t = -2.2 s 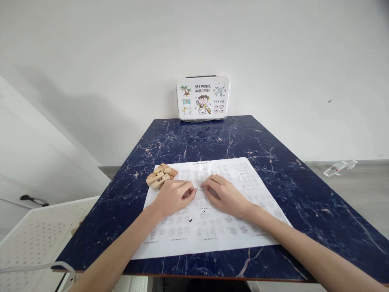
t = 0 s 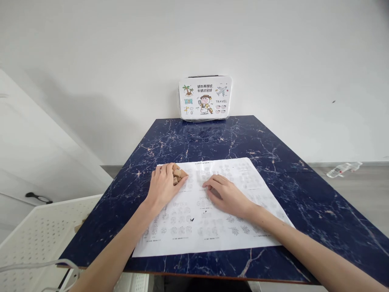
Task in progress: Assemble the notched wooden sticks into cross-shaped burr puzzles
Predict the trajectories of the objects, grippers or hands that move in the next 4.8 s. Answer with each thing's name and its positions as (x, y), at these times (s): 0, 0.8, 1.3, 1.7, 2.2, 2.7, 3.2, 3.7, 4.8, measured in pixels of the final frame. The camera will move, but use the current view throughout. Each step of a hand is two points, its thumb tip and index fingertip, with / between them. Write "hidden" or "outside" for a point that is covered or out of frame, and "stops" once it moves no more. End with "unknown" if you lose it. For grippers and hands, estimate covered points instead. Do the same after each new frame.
brown wooden stick with closed slot: hidden (184, 184) (181, 190) (179, 193) (180, 189) (180, 188) (184, 181) (191, 181) (192, 175)
brown notched wooden stick: (181, 174) (193, 182) (196, 181) (198, 181) (198, 186) (201, 186) (208, 182) (211, 180) (203, 177)
brown wooden stick with side notch: hidden (188, 183) (186, 194) (190, 191) stops
left hand: (186, 177)/(176, 167) (196, 193)/(191, 168) (197, 194)/(189, 187) (188, 180)/(179, 184) (180, 173)/(176, 172) (183, 206)/(185, 175) (190, 196)/(188, 169) (197, 197)/(195, 170) (198, 190)/(191, 161)
right hand: (210, 190)/(203, 189) (210, 191)/(203, 189) (199, 213)/(188, 191) (198, 215)/(187, 191) (200, 209)/(190, 193) (203, 198)/(200, 183) (208, 191)/(207, 174) (208, 189)/(207, 183) (211, 176)/(216, 186)

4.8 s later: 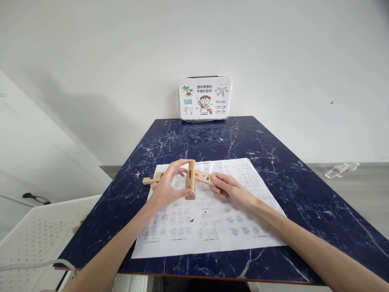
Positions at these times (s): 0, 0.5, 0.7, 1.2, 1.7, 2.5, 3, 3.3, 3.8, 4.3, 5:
brown wooden stick with closed slot: (191, 175) (197, 184) (197, 185) (200, 186) (202, 190) (202, 189) (202, 188) (209, 175) (209, 176) (201, 187) (200, 192)
brown notched wooden stick: (203, 178) (202, 185) (203, 185) (197, 185) (195, 189) (195, 187) (196, 185) (203, 172) (203, 172) (197, 189) (190, 193)
brown wooden stick with side notch: (190, 191) (190, 191) (190, 191) (190, 191) (190, 191) (190, 191) (190, 191) (190, 191) (182, 174) (183, 176) (193, 186)
left hand: (197, 191)/(190, 162) (199, 203)/(195, 168) (199, 204)/(195, 168) (204, 206)/(198, 169) (205, 215)/(202, 173) (206, 212)/(200, 172) (204, 202)/(199, 169) (196, 198)/(192, 167) (189, 184)/(181, 162) (191, 188)/(183, 161) (199, 204)/(193, 169)
right hand: (211, 177)/(215, 186) (208, 183)/(215, 193) (208, 182)/(214, 192) (207, 181)/(210, 194) (205, 186)/(207, 197) (206, 185)/(203, 195) (206, 183)/(207, 195) (214, 173)/(215, 185) (213, 173)/(213, 183) (205, 187)/(205, 193) (204, 193)/(202, 196)

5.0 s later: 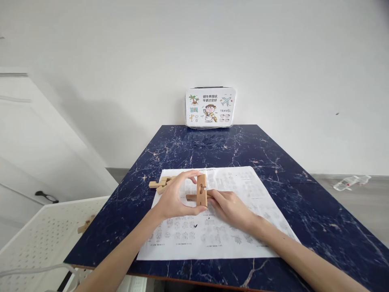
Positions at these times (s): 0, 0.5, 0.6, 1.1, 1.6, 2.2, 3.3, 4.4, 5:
brown wooden stick with closed slot: (205, 197) (201, 192) (201, 192) (202, 193) (207, 179) (252, 165) (259, 167) stops
brown notched wooden stick: (195, 198) (197, 199) (198, 198) (200, 197) (208, 182) (252, 164) (260, 166) stops
brown wooden stick with side notch: (201, 191) (202, 200) (203, 200) (204, 200) (209, 186) (251, 167) (259, 170) stops
pale notched wooden stick: (167, 179) (167, 179) (167, 179) (167, 179) (167, 179) hidden (179, 175) (199, 190) (193, 177)
pale notched wooden stick: (157, 184) (157, 184) (157, 184) (157, 184) (157, 184) (156, 183) (177, 181) (200, 200) (209, 187)
pale notched wooden stick: (162, 189) (162, 189) (162, 189) (162, 189) (162, 189) hidden (182, 186) (206, 200) (206, 200)
left hand: (205, 209)/(200, 174) (205, 217)/(202, 179) (206, 217)/(203, 180) (208, 217)/(204, 180) (201, 193)/(196, 169) (188, 177)/(187, 173) (173, 166)/(179, 171) (199, 188)/(198, 184) (193, 180)/(192, 181)
right hand: (209, 199)/(207, 201) (210, 200)/(207, 202) (211, 200)/(207, 199) (213, 199)/(215, 205) (219, 183)/(222, 194) (260, 157)/(261, 159) (222, 188)/(219, 190) (210, 207)/(203, 197) (214, 190)/(215, 191)

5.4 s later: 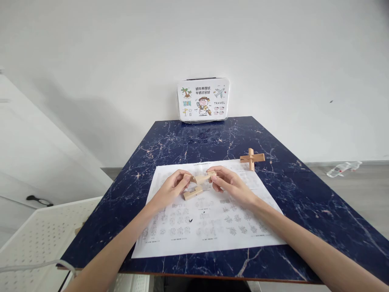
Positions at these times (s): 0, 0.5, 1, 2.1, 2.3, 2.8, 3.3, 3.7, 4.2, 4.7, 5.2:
pale notched wooden stick: (189, 178) (188, 183) (192, 185) (192, 182) (186, 173) (186, 175) (187, 177) (183, 175) (189, 182) (191, 183) (192, 184)
pale notched wooden stick: (205, 178) (202, 180) (200, 185) (192, 176) (184, 168) (183, 171) (186, 173) (182, 174) (188, 179) (191, 179) (191, 180)
pale notched wooden stick: (193, 193) (193, 193) (193, 193) (193, 193) (189, 199) (199, 186) (208, 176) (204, 179) (213, 175) (212, 187) (208, 184)
left hand: (190, 177)/(192, 179) (188, 173)/(191, 175) (191, 176)/(197, 179) (191, 175)/(195, 176) (184, 168)/(189, 172) (187, 172)/(188, 168) (188, 174)/(191, 169) (193, 185)/(190, 174) (199, 193)/(194, 176) stops
right hand: (212, 177)/(207, 174) (209, 181)/(205, 177) (206, 187)/(203, 180) (203, 191)/(201, 177) (199, 210)/(190, 193) (206, 186)/(202, 184) (213, 171)/(208, 172) (212, 173)/(206, 180) (216, 169)/(220, 181) (210, 178)/(204, 176) (211, 189)/(207, 181)

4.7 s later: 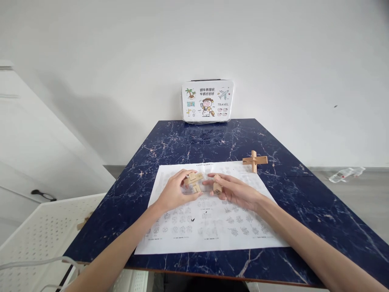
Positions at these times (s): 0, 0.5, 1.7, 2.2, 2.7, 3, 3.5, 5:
pale notched wooden stick: (194, 182) (195, 183) (200, 191) (200, 192) (200, 187) (202, 190) (200, 191) (204, 194)
pale notched wooden stick: (194, 178) (195, 179) (201, 187) (201, 188) (199, 186) (202, 184) (202, 185) (205, 189)
pale notched wooden stick: (217, 187) (214, 183) (209, 193) stops
left hand: (202, 193)/(199, 175) (203, 194)/(199, 174) (206, 204)/(206, 178) (207, 201)/(206, 181) (205, 196)/(208, 178) (199, 184)/(206, 179) (198, 182)/(202, 181) (209, 205)/(212, 181)
right hand: (214, 178)/(207, 176) (214, 189)/(210, 181) (207, 201)/(201, 191) (199, 202)/(203, 188) (206, 190)/(202, 189) (207, 192)/(202, 187) (204, 198)/(206, 191) (203, 199)/(201, 194)

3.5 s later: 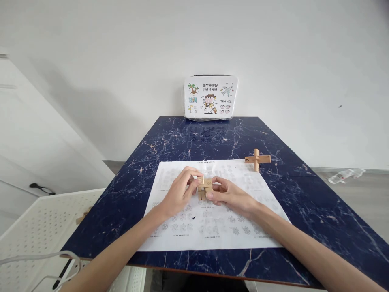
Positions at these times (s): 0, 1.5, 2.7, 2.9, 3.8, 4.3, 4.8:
pale notched wooden stick: (202, 188) (206, 191) (207, 178) (227, 160) (239, 149) stops
pale notched wooden stick: (204, 182) (207, 186) (205, 177) (227, 158) (240, 149) stops
pale notched wooden stick: (207, 187) (210, 188) (207, 181) (227, 162) (238, 151) stops
left hand: (200, 180)/(203, 178) (210, 203)/(213, 179) (208, 193)/(205, 165) (202, 185)/(200, 163) (203, 194)/(198, 196) stops
right hand: (205, 195)/(208, 188) (205, 197)/(202, 192) (215, 173)/(218, 191) (228, 162)/(225, 170) (207, 183)/(211, 194) stops

